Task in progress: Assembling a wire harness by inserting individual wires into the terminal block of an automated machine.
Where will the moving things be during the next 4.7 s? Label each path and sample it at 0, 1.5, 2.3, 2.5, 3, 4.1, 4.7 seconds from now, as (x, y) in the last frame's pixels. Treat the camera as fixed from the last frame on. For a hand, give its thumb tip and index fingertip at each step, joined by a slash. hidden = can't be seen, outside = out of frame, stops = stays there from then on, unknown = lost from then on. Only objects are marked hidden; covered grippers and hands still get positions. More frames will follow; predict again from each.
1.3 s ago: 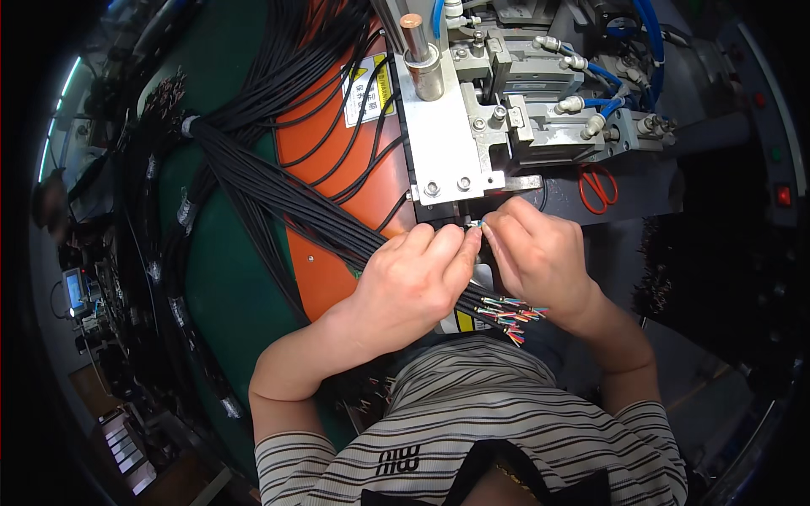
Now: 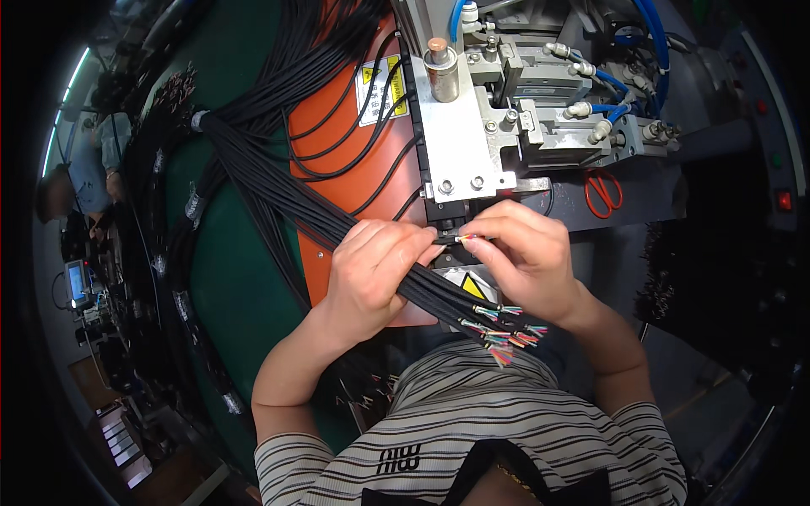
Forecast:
left hand: (435, 251)/(434, 231) (473, 251)/(470, 231) (470, 259)/(469, 233) (462, 265)/(469, 234) (458, 275)/(479, 230) (429, 260)/(437, 235) (449, 265)/(466, 223)
right hand: (472, 243)/(467, 234) (503, 227)/(497, 215) (489, 238)/(488, 228) (495, 238)/(500, 233) (497, 230)/(497, 222) (502, 222)/(501, 217) (507, 222)/(490, 216)

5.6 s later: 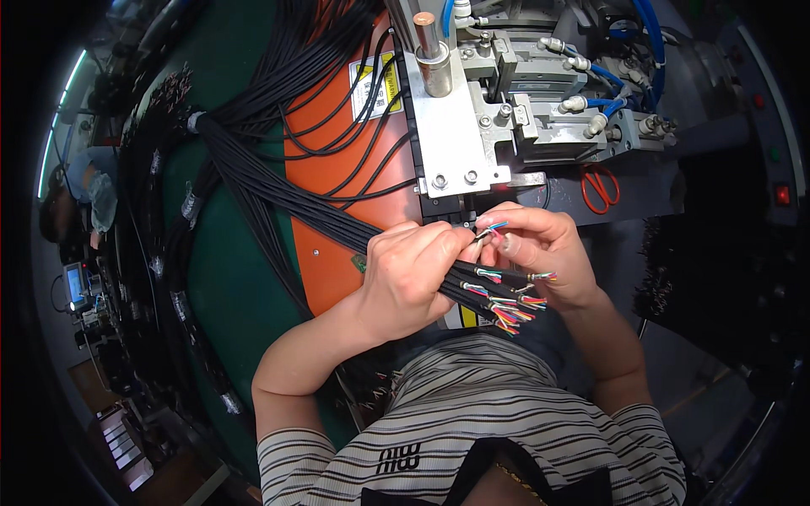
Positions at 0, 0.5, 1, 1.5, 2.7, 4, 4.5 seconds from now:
left hand: (464, 262)/(466, 244) (468, 274)/(464, 258) (462, 293)/(464, 265) (454, 269)/(469, 229) (459, 262)/(472, 226) (440, 269)/(441, 248) (448, 274)/(461, 235)
right hand: (502, 235)/(477, 226) (496, 238)/(492, 229) (495, 247)/(480, 243) (494, 230)/(502, 229) (493, 232)/(506, 234) (473, 260)/(458, 243) (485, 232)/(469, 227)

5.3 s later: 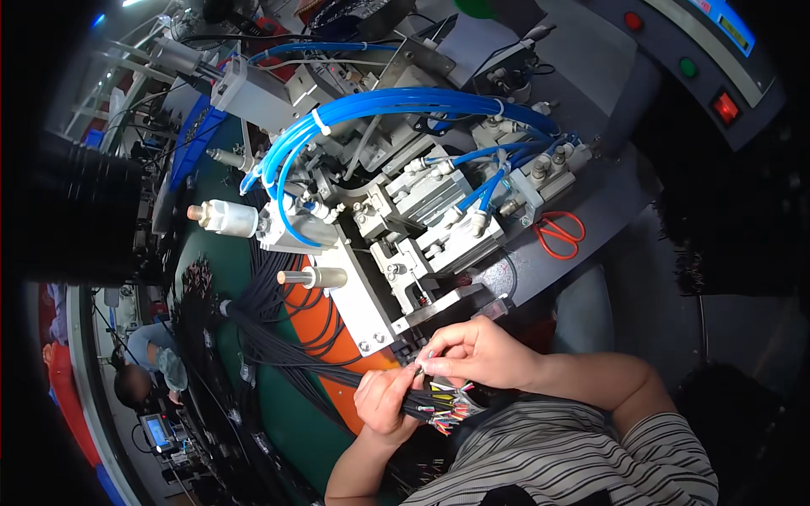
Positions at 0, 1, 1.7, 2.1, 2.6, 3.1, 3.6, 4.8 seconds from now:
bundle of black cables with colored wire ends: (314, 366) (315, 369) (322, 364) (322, 364) (313, 363) (318, 372) (324, 373) (331, 377)
left hand: (423, 375)/(414, 367) (426, 371)/(415, 372) (426, 380)/(412, 377) (427, 379)/(415, 374) (427, 373)/(414, 370) (431, 369)/(423, 370) (435, 375)/(425, 368) (438, 381)/(429, 343)
right hand: (424, 366)/(414, 366) (426, 368)/(414, 349) (424, 374)/(412, 362) (427, 371)/(416, 362) (430, 382)/(410, 357) (441, 384)/(418, 355) (446, 358)/(430, 351) (457, 337)/(457, 334)

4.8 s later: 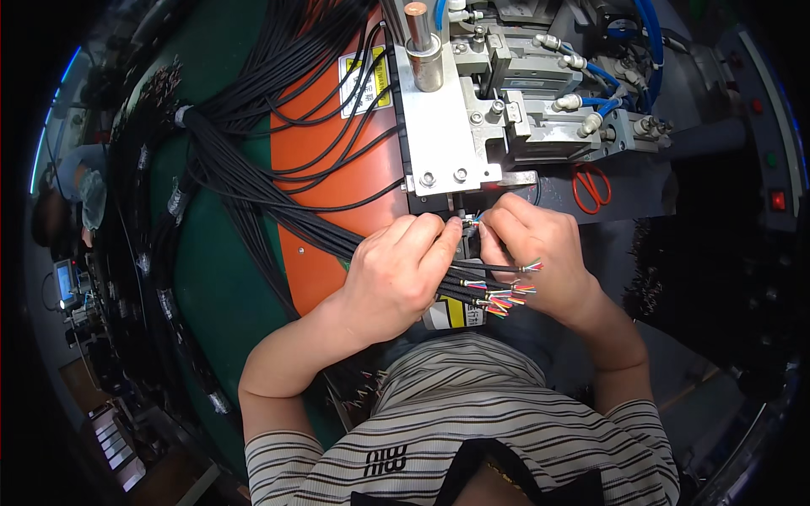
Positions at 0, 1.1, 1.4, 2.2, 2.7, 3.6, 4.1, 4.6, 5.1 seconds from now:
left hand: (437, 273)/(458, 222) (449, 256)/(461, 224) (407, 258)/(425, 224) (453, 271)/(462, 241) (451, 268)/(451, 247) (444, 262)/(455, 232) (443, 269)/(465, 225) (445, 265)/(468, 222) (447, 261)/(460, 224)
right hand: (486, 229)/(490, 226) (486, 222)/(488, 216) (484, 223)/(486, 219) (482, 233)/(471, 230) (480, 246)/(469, 222) (483, 232)/(489, 230) (485, 226)/(487, 223) (484, 227)/(486, 224) (485, 218)/(485, 207)

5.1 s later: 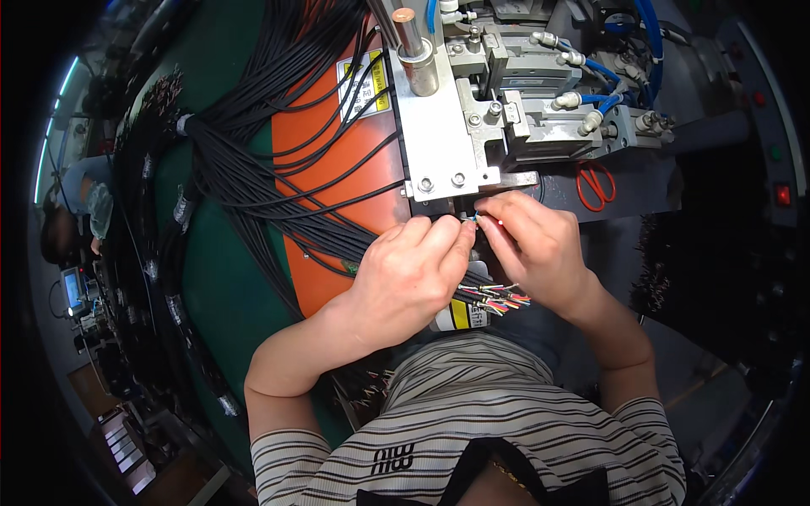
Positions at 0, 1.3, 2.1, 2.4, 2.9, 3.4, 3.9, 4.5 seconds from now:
left hand: (449, 263)/(462, 226) (443, 263)/(455, 227) (460, 255)/(456, 244) (455, 265)/(460, 239) (439, 272)/(458, 229) (446, 264)/(462, 230) (435, 264)/(457, 226) (439, 260)/(451, 233)
right hand: (486, 219)/(486, 208) (491, 227)/(478, 223) (486, 244)/(469, 218) (486, 240)/(466, 225) (485, 230)/(491, 227) (486, 229)/(488, 223) (487, 222)/(490, 217) (485, 248)/(475, 234)

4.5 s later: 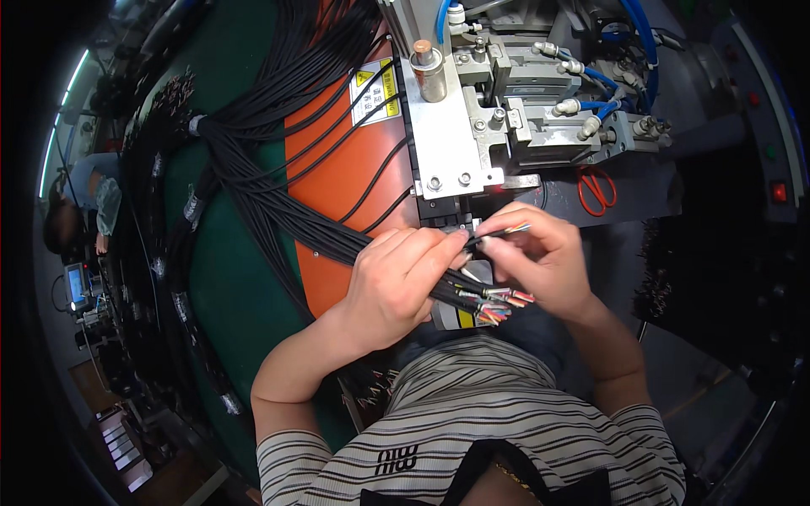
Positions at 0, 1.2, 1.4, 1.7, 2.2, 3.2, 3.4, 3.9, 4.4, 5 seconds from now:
left hand: (445, 260)/(457, 233) (451, 268)/(456, 246) (462, 267)/(451, 253) (465, 263)/(443, 264) (452, 267)/(466, 236) (454, 264)/(477, 225) (454, 262)/(478, 224) (450, 265)/(477, 224) (449, 260)/(466, 227) (403, 262)/(428, 230)
right hand: (490, 249)/(479, 236) (496, 231)/(470, 221) (491, 239)/(470, 228) (490, 233)/(473, 223) (486, 233)/(495, 230) (488, 233)/(497, 230) (492, 225)/(497, 225) (491, 230)/(497, 228) (490, 225)/(490, 211) (492, 222)/(492, 217)

